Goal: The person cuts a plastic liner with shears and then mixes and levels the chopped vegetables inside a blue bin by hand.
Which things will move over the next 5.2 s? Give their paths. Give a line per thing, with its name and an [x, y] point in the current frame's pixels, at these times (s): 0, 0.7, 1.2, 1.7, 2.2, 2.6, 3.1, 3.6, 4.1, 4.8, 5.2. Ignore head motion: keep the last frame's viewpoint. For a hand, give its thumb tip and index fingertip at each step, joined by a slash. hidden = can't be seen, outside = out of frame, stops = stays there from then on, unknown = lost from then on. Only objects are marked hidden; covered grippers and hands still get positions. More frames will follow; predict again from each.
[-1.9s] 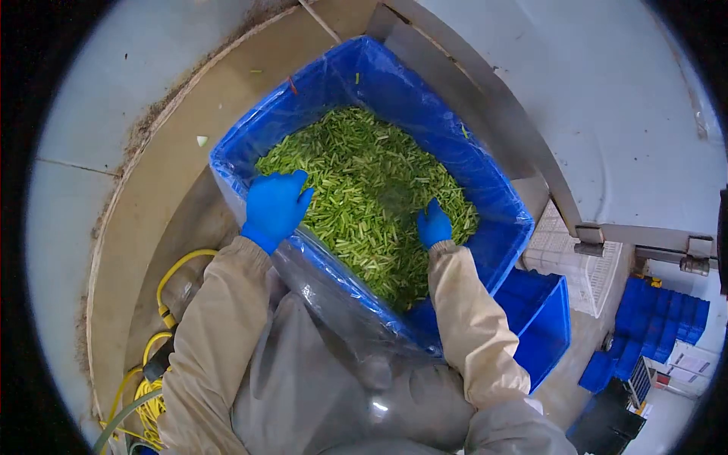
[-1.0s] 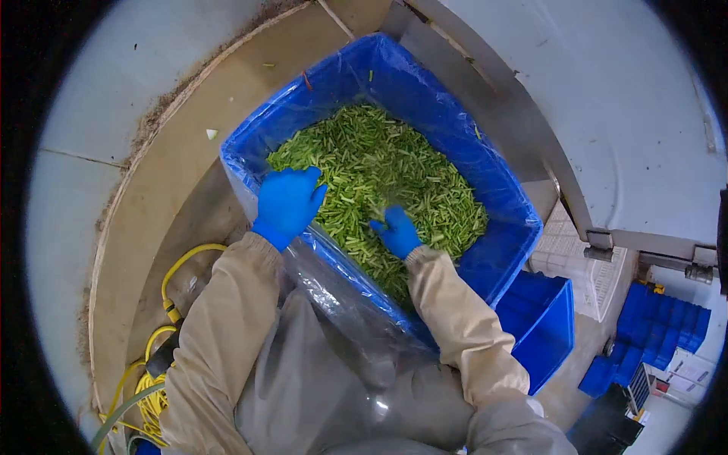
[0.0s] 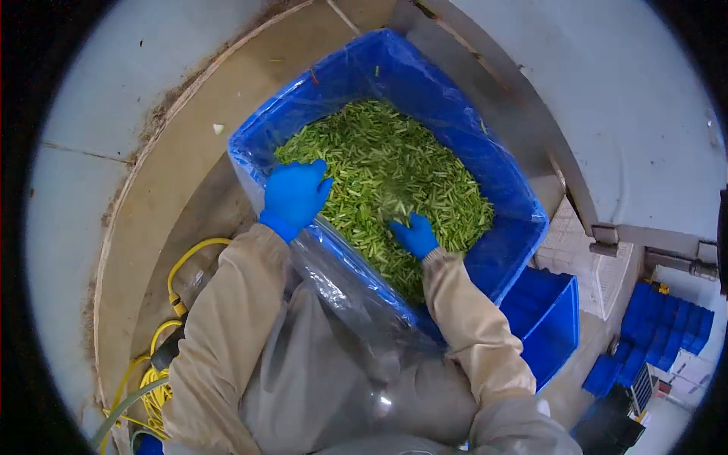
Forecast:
pile of chopped green vegetables: [383, 185] [399, 198] [394, 187] [385, 188] [387, 191] [381, 188] [382, 188] [381, 190] [412, 204] [394, 188] [386, 193]
right hand: [392, 226]/[397, 224] [505, 301]/[513, 290] [401, 248]/[405, 238] [424, 197]/[426, 197] [441, 250]/[441, 245] [425, 181]/[433, 175] [426, 192]/[430, 191] [430, 197]/[429, 193] [520, 299]/[518, 285] [397, 275]/[394, 266] [457, 218]/[455, 204]

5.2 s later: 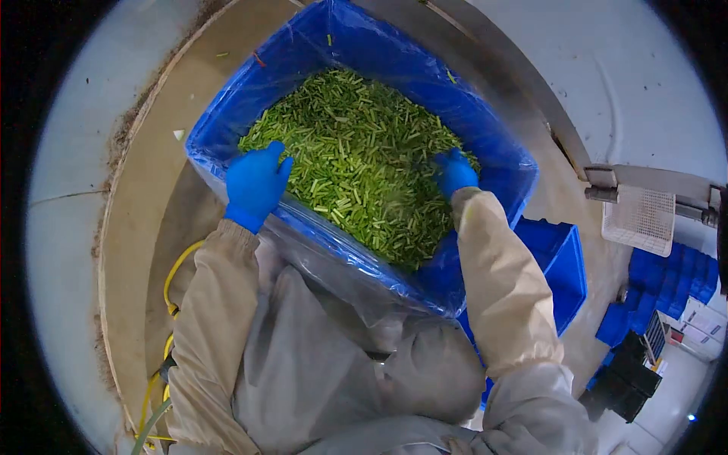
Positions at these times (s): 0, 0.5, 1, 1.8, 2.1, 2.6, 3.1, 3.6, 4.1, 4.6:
pile of chopped green vegetables: [358, 162] [361, 157] [356, 158] [353, 161] [358, 163] [358, 163] [348, 152] [336, 154] [346, 155] [353, 160]
left hand: [289, 160]/[279, 153] [289, 162]/[282, 150] [287, 161]/[281, 149] [288, 161]/[280, 151] [286, 160]/[280, 148] [288, 160]/[277, 155] [275, 156]/[272, 151] [239, 156]/[239, 150] stops
right hand: [439, 176]/[435, 162] [372, 239]/[375, 228] [432, 162]/[440, 160] [431, 182]/[429, 179] [499, 218]/[499, 215] [477, 211]/[478, 199] [357, 217]/[349, 201] [329, 170]/[332, 158] [381, 169]/[384, 163] [440, 131]/[446, 118]

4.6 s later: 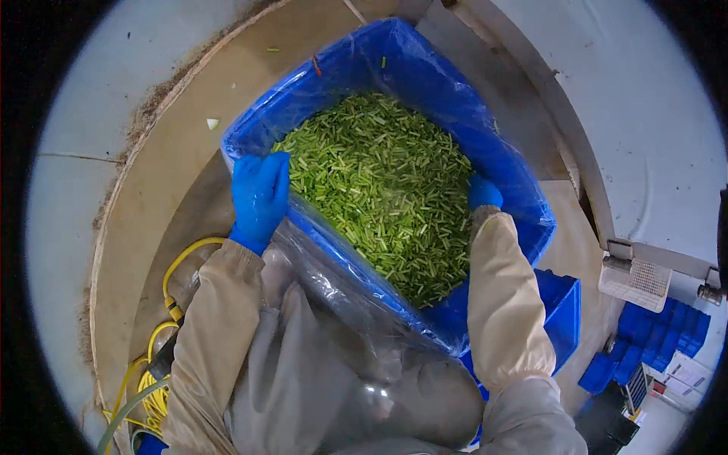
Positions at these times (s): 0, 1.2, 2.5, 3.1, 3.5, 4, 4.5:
right hand: [469, 174]/[477, 162] [356, 207]/[360, 188] [416, 189]/[419, 175] [418, 150]/[433, 139] [339, 176]/[338, 153] [441, 201]/[451, 190] [356, 172]/[362, 165]

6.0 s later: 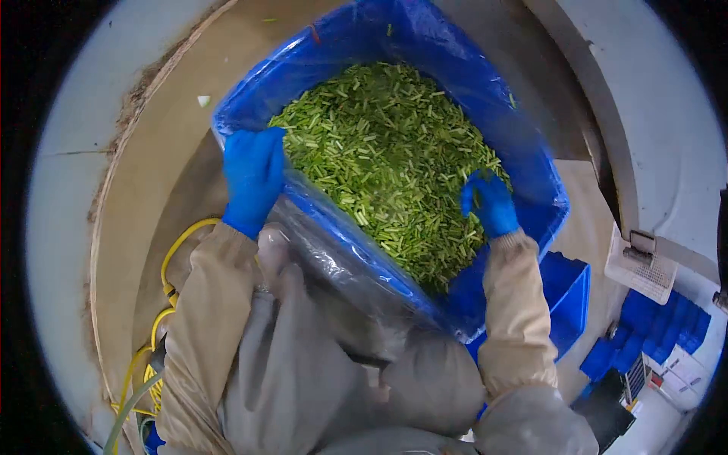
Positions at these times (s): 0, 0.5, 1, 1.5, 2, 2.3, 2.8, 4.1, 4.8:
pile of chopped green vegetables: [389, 165] [415, 171] [402, 161] [406, 153] [392, 156] [390, 158] [391, 161] [391, 154] [390, 155]
right hand: [469, 190]/[467, 179] [558, 325]/[577, 318] [434, 142]/[462, 154] [390, 239]/[380, 218] [408, 174]/[405, 169] [404, 220]/[400, 212] [435, 217]/[436, 201] [391, 160]/[396, 153] [414, 175]/[420, 162]

